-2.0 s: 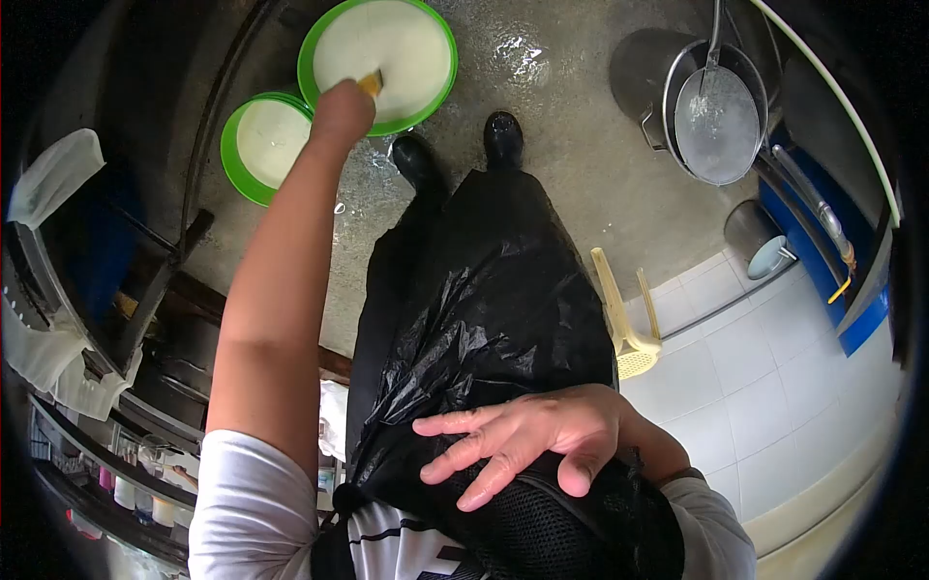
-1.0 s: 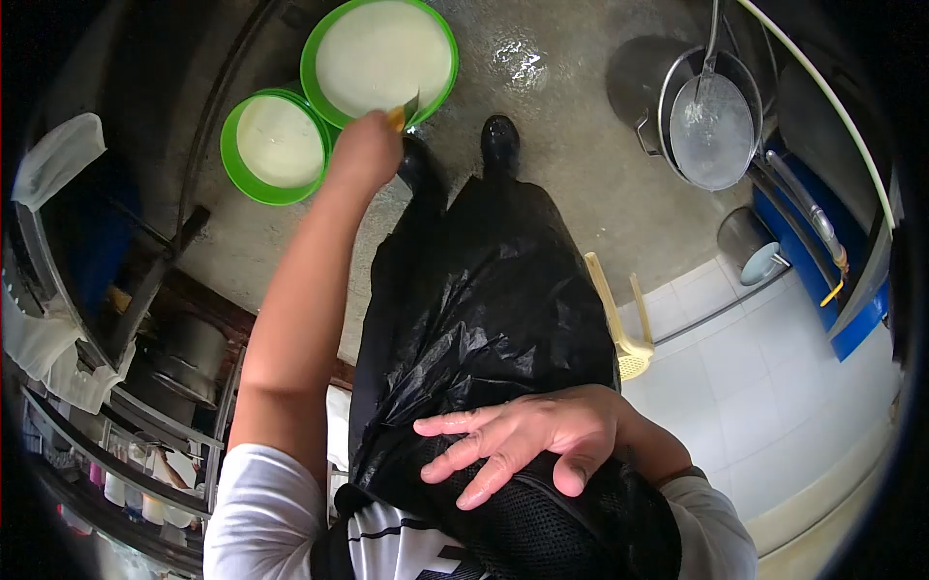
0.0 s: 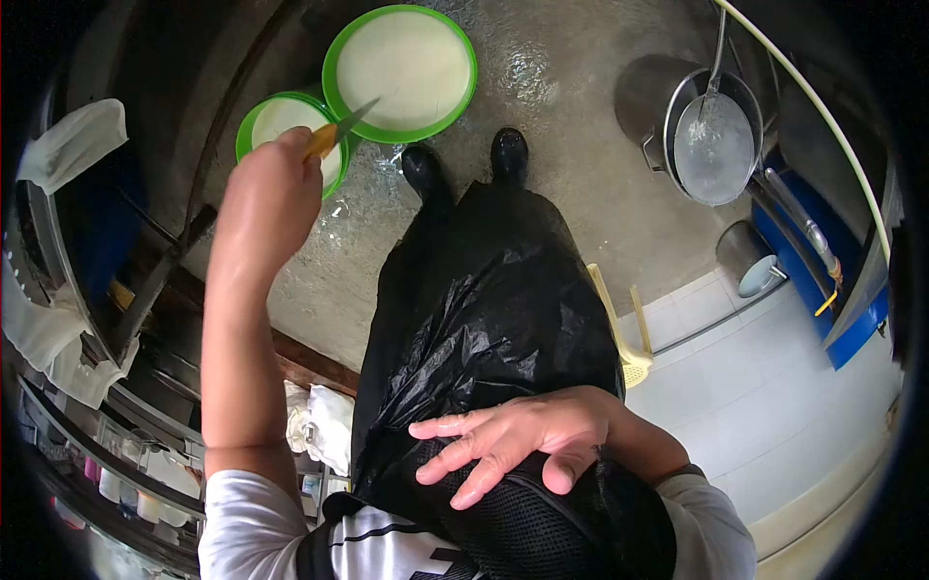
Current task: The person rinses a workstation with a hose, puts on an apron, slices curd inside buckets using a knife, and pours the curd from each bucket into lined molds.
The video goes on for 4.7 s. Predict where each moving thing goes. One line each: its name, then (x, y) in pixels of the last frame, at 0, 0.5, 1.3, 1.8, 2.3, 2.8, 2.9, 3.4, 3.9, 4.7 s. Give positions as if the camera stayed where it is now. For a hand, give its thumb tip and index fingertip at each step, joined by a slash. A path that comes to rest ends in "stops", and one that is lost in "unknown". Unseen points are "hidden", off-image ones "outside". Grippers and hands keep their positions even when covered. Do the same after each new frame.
knife with orange handle: (338, 130) (348, 75) (352, 111) (290, 163) (228, 231) (265, 157) (296, 159) (212, 191) (269, 209) (235, 245)
left hand: (313, 156)/(313, 139) (330, 91)/(336, 84) (320, 127)/(328, 118) (400, 120)/(407, 114) (201, 296)/(185, 266) (264, 175)/(262, 177) (293, 178)/(293, 180) (199, 224)/(204, 227) (253, 234)/(258, 229) (221, 267)/(223, 259)
right hand: (581, 492)/(464, 503) (588, 479)/(481, 488) (592, 474)/(483, 486) (573, 469)/(470, 477) (505, 518)/(417, 518) (409, 477)/(374, 482) (414, 483)/(367, 479) (393, 502)/(351, 497) (397, 499)/(356, 492) (352, 483)/(338, 487)

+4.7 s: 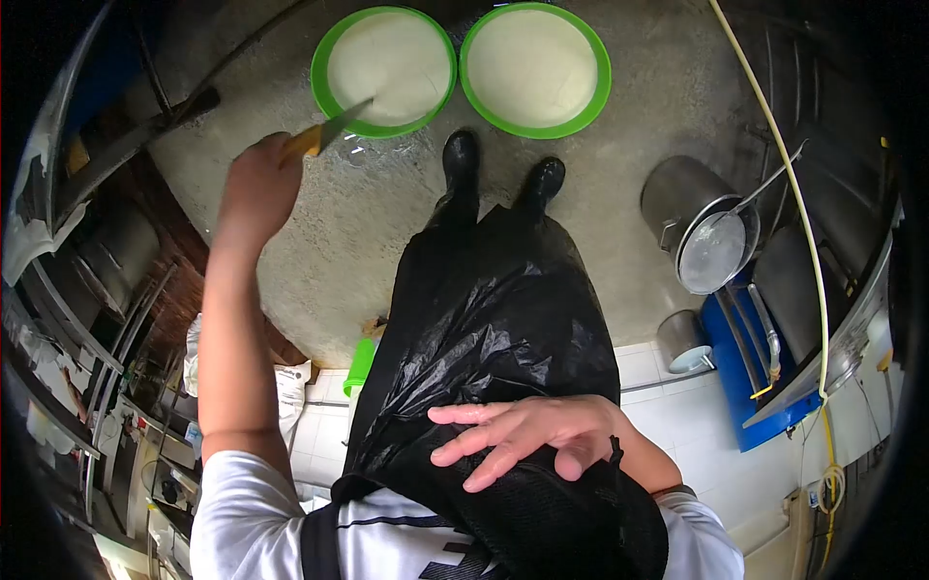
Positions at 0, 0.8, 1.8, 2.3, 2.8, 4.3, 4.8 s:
knife with orange handle: (325, 133) (351, 67) (403, 107) (167, 331) hidden hidden hidden
green plastic bucket: (383, 72) (383, 72) (383, 72) (383, 72) (383, 72) (377, 73) (342, 110)
left hand: (295, 151)/(291, 144) (314, 101)/(315, 83) (384, 120)/(383, 114) (188, 380)/(168, 329) (327, 532)/(261, 484) (314, 82)/(312, 72) (341, 156)/(342, 153)
right hand: (586, 470)/(472, 486) (588, 472)/(477, 482) (607, 463)/(500, 472) outside outside/(688, 345) (396, 106)/(413, 101) (370, 68)/(371, 56)

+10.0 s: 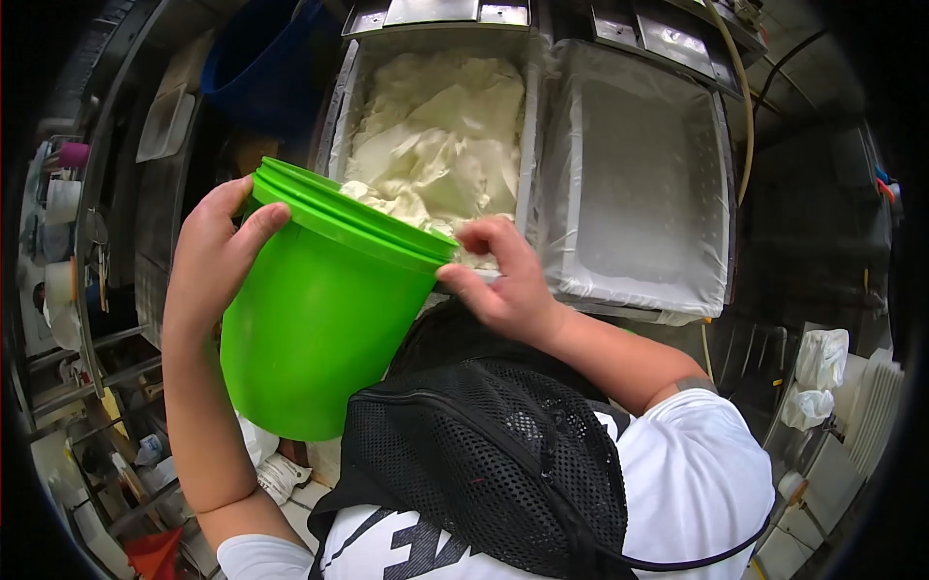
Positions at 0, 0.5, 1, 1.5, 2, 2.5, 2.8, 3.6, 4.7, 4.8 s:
green plastic bucket: (331, 302) (309, 286) (313, 255) (308, 214) (285, 345) (285, 416) (297, 150) (388, 78) (454, 423) (496, 414)
left hand: (285, 205)/(269, 190) (163, 262)/(171, 264) (165, 262)/(212, 259) (76, 192)/(107, 137) (233, 413)/(237, 404) (243, 502)/(250, 471) (278, 494)/(284, 476) (308, 488)/(311, 476) (429, 466)/(432, 452) (457, 469)/(459, 451)
right hand: (445, 276)/(463, 233) (378, 228)/(393, 201) (419, 198)/(427, 184) (413, 319)/(403, 279) (387, 424)/(370, 403) (351, 461)/(348, 434) (506, 305)/(449, 239) (537, 176)/(502, 146) (491, 498)/(497, 484) (558, 467)/(585, 445)

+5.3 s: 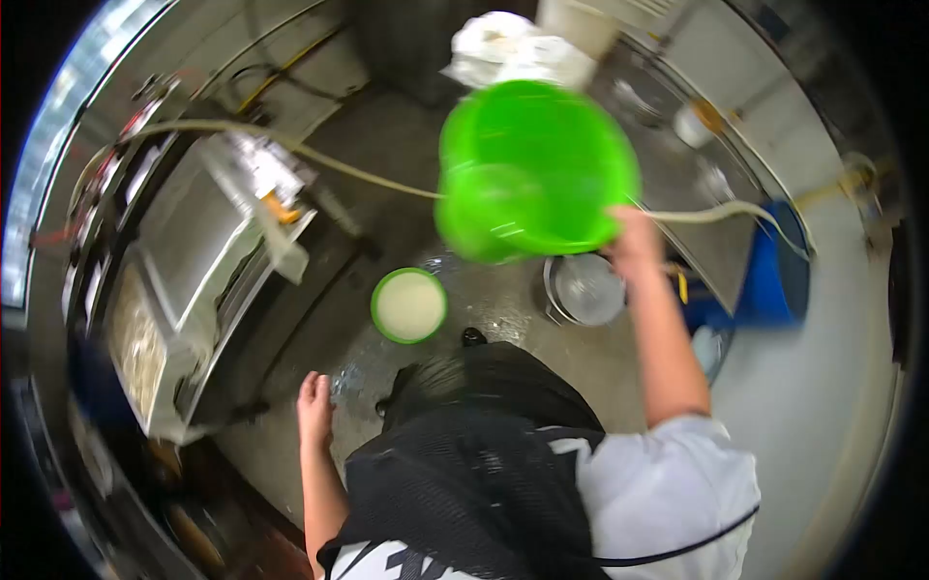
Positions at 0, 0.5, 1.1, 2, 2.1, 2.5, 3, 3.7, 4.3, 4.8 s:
green plastic bucket: (534, 171) (670, 150) (691, 149) stops
green plastic bucket: (408, 304) (408, 304) (411, 307) (424, 314) (423, 313) (416, 315) (368, 351) (193, 355) (191, 324) (190, 326)
left hand: (324, 377)/(319, 371) (341, 382)/(336, 392) (379, 312)/(369, 316) (391, 320)/(386, 320) (386, 312)/(380, 310) (403, 335)/(401, 332) (333, 374)/(333, 377) (113, 358)/(121, 367) (115, 260)/(113, 275) (114, 263)/(103, 268)
right hand: (610, 208)/(607, 207) (703, 166)/(695, 166) (441, 310)/(454, 307) (450, 318)/(451, 314) (443, 323)/(447, 321) (441, 293)/(438, 289) (399, 332)/(398, 327) (216, 314)/(218, 349) (209, 279)/(210, 334) (216, 292)/(227, 318)

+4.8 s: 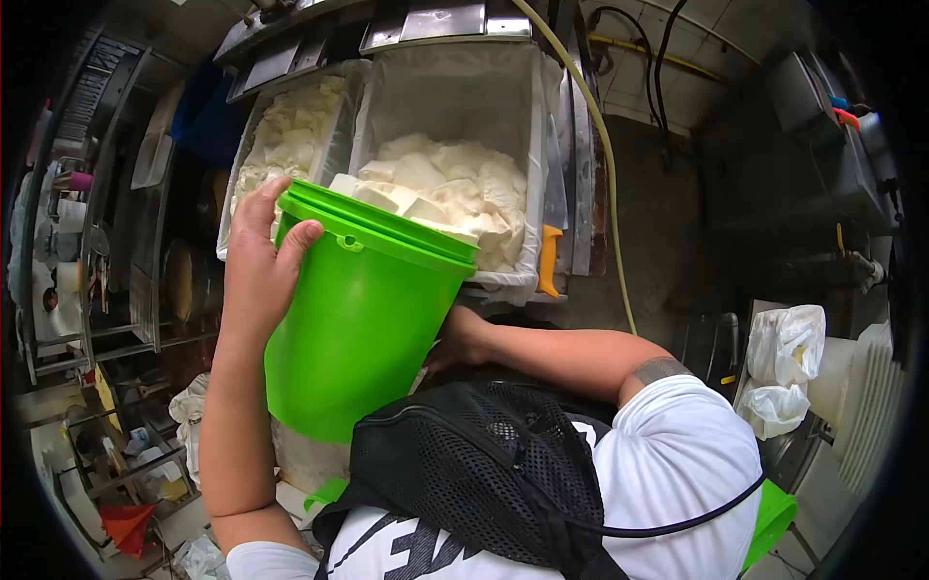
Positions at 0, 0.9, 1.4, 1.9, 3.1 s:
green plastic bucket: (363, 307) (353, 297) (346, 241) (310, 188) (405, 378)
left hand: (315, 221)/(288, 195) (238, 225)/(250, 213) (227, 328)/(277, 295) (151, 296)/(199, 249) (300, 427)/(324, 429)
right hand: (423, 309)/(407, 326) (418, 210)/(428, 168) (450, 132)/(446, 121) (492, 87)/(464, 93) (428, 438)/(423, 433)

